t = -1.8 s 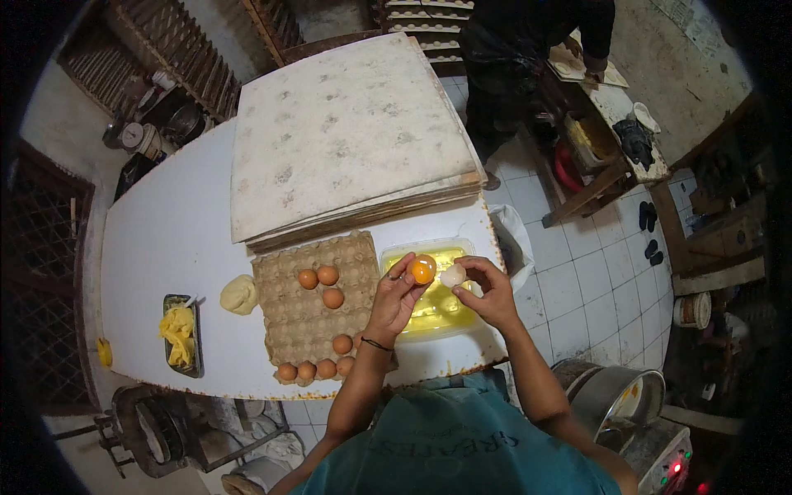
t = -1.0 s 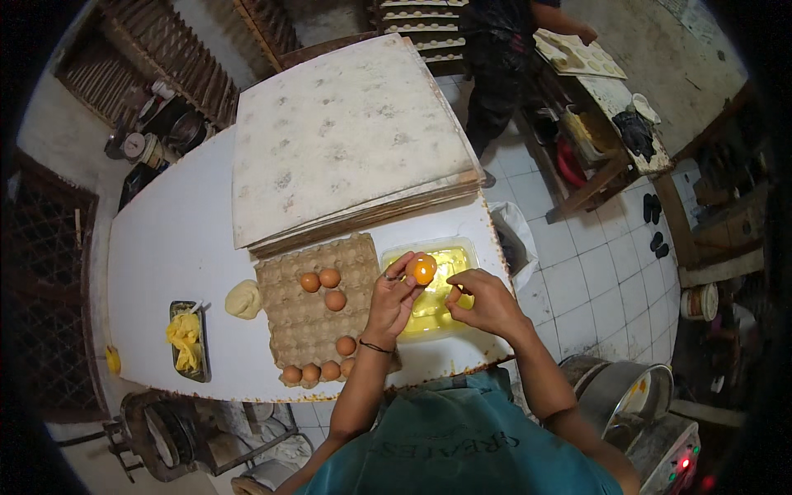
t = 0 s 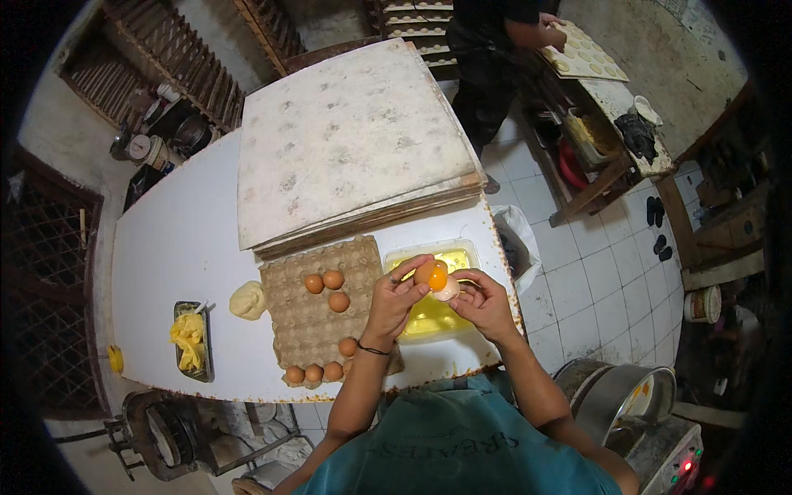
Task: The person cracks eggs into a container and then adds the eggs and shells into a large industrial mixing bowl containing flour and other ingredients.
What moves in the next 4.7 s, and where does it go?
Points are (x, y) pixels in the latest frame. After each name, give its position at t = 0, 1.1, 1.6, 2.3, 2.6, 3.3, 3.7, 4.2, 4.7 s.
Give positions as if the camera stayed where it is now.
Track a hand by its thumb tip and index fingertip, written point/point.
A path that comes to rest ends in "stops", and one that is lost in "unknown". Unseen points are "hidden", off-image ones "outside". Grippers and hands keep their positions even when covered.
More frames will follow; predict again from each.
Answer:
eggshell half: (426, 271) (431, 267) (422, 270) (438, 278) (437, 282) (417, 276) (418, 271) (430, 273) (430, 270)
eggshell half: (447, 288) (452, 288) (465, 288) (467, 291) (463, 291) (465, 286) (460, 283) stops
left hand: (428, 288)/(426, 258) (426, 283)/(424, 251) (423, 283)/(433, 267) (429, 276)/(437, 262) (439, 283)/(445, 267) (407, 270)/(419, 257) (405, 263)/(418, 254) (418, 263)/(430, 252) (416, 261)/(429, 254)
right hand: (452, 305)/(453, 275) (455, 303)/(457, 273) (470, 304)/(471, 272) (475, 305)/(472, 275) (471, 302)/(469, 276) (465, 290)/(464, 275) (467, 292)/(463, 269) (461, 290)/(456, 268) (468, 291)/(461, 267)

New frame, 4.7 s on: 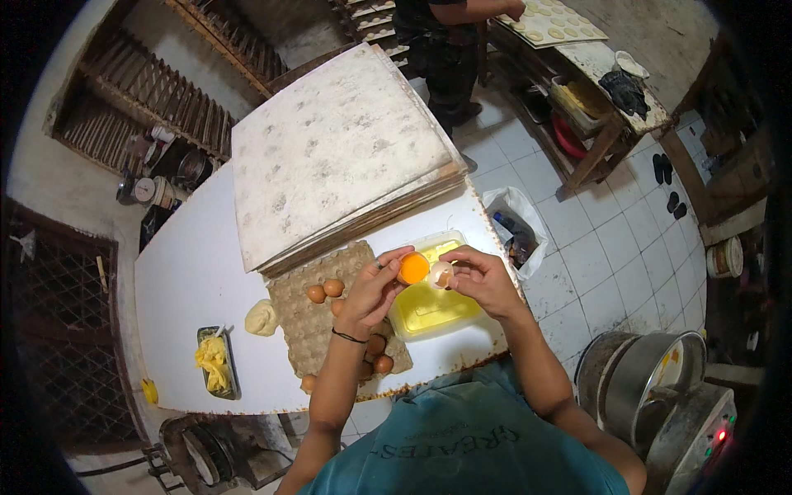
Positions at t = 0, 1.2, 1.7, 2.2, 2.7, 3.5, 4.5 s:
eggshell half: (412, 267) (396, 273) (459, 276) (670, 327) (664, 303) hidden hidden
eggshell half: (442, 275) (517, 218) hidden hidden hidden hidden hidden
left hand: (396, 261)/(411, 251) (378, 265)/(394, 256) (449, 269)/(457, 263) (672, 329)/(672, 319) (668, 303)/(665, 293) (523, 256)/(517, 238) (321, 303)/(312, 288)
right hand: (450, 283)/(442, 260) (521, 222)/(517, 207) (574, 348)/(570, 347) (570, 432)/(565, 431) (532, 444)/(526, 441) (611, 302)/(606, 297) (342, 290)/(342, 275)

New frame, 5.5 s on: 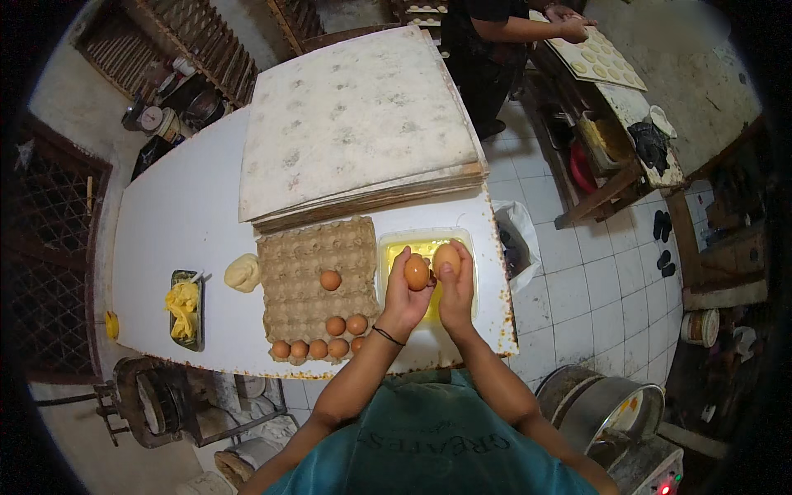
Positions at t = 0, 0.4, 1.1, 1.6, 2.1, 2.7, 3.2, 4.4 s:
brown egg: (417, 271) (422, 268) (421, 270) (427, 269) (427, 269) (428, 264) (364, 258) (326, 257)
brown egg: (447, 261) (444, 262) (447, 264) (447, 263) (450, 265) (457, 265) (472, 271) (436, 280)
left hand: (404, 249)/(416, 255) (408, 249)/(424, 251) (415, 252)/(421, 251) (423, 252)/(429, 251) (421, 251)/(426, 250) (425, 248)/(427, 248) (378, 259)/(366, 246) (437, 290)/(437, 263)
right hand: (447, 264)/(454, 243) (444, 266)/(450, 244) (459, 253)/(452, 249) (460, 251)/(452, 249) (467, 251)/(452, 251) (475, 251)/(460, 253) (472, 277)/(471, 265) (445, 291)/(436, 266)

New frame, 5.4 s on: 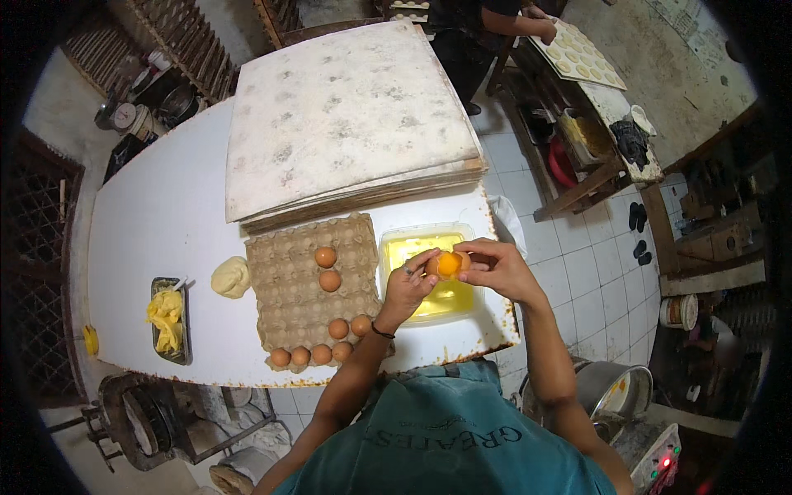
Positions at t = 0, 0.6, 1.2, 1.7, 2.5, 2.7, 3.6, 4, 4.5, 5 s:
brown egg: (448, 264) (433, 264) (422, 261) (423, 258) (449, 274) (451, 274) (450, 272) (437, 272) (441, 286) (443, 285)
eggshell half: hidden (459, 265) (471, 256) (478, 250) (484, 260) (481, 261) (485, 261) (490, 253) (471, 267) (471, 274)
left hand: (436, 277)/(436, 250) (434, 275)/(433, 247) (426, 277)/(434, 254) (419, 275)/(436, 262) (448, 299)/(449, 272) (451, 298)/(453, 274) (451, 295)/(449, 274) (435, 292)/(435, 270) (438, 305)/(442, 278) (441, 302)/(450, 267)
right hand: (462, 276)/(456, 249) (465, 280)/(461, 249) (477, 275)/(475, 243) (483, 268)/(486, 235) (487, 282)/(494, 245) (485, 283)/(492, 246) (486, 281)/(494, 252) (492, 271)/(492, 249) (477, 289)/(481, 252) (479, 295)/(476, 258)

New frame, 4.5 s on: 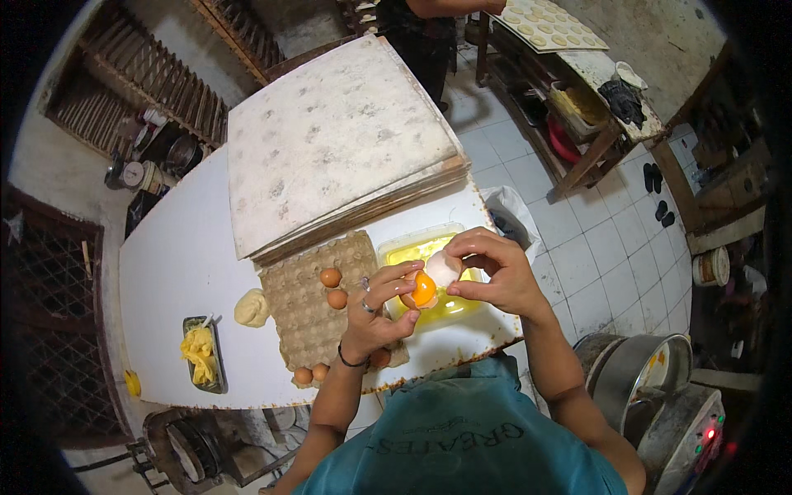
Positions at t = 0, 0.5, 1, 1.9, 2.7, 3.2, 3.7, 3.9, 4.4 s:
eggshell half: (443, 269) (448, 275) (444, 279) (457, 272) (456, 275) (450, 280) (461, 276) (464, 267) (465, 284)
left hand: (420, 310)/(413, 283) (421, 306)/(424, 272) (416, 298)/(423, 265) (411, 296)/(412, 265) (419, 305)/(417, 280) (424, 307)/(428, 290) (418, 306)/(412, 291) (415, 302)/(405, 285) (425, 296)/(417, 280)
right hand: (453, 290)/(451, 252) (459, 294)/(451, 259) (454, 296)/(445, 260) (469, 288)/(460, 250) (469, 289)/(455, 254) (456, 295)/(439, 265) (465, 288)/(457, 257) (465, 284)/(467, 254) (463, 305)/(473, 267)

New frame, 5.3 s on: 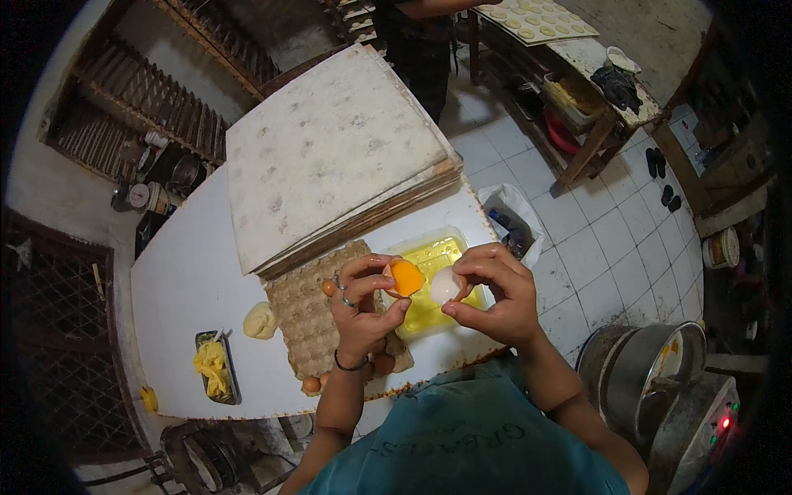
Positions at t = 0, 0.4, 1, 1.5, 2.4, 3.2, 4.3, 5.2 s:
brown egg: (402, 280) (410, 289) (393, 286) (387, 277) (487, 296) (688, 389) hidden hidden
left hand: (408, 299)/(393, 283) (413, 310)/(399, 290) (387, 312)/(376, 279) (380, 302)/(371, 268) (482, 311)/(475, 275) (685, 388)/(693, 385) (544, 294)/(543, 282) (339, 325)/(333, 312)
right hand: (448, 305)/(456, 269) (442, 307)/(444, 271) (434, 307)/(435, 270) (455, 289)/(458, 257) (545, 399)/(541, 401) (527, 452)/(522, 449) (584, 319)/(580, 314) (342, 294)/(335, 274)

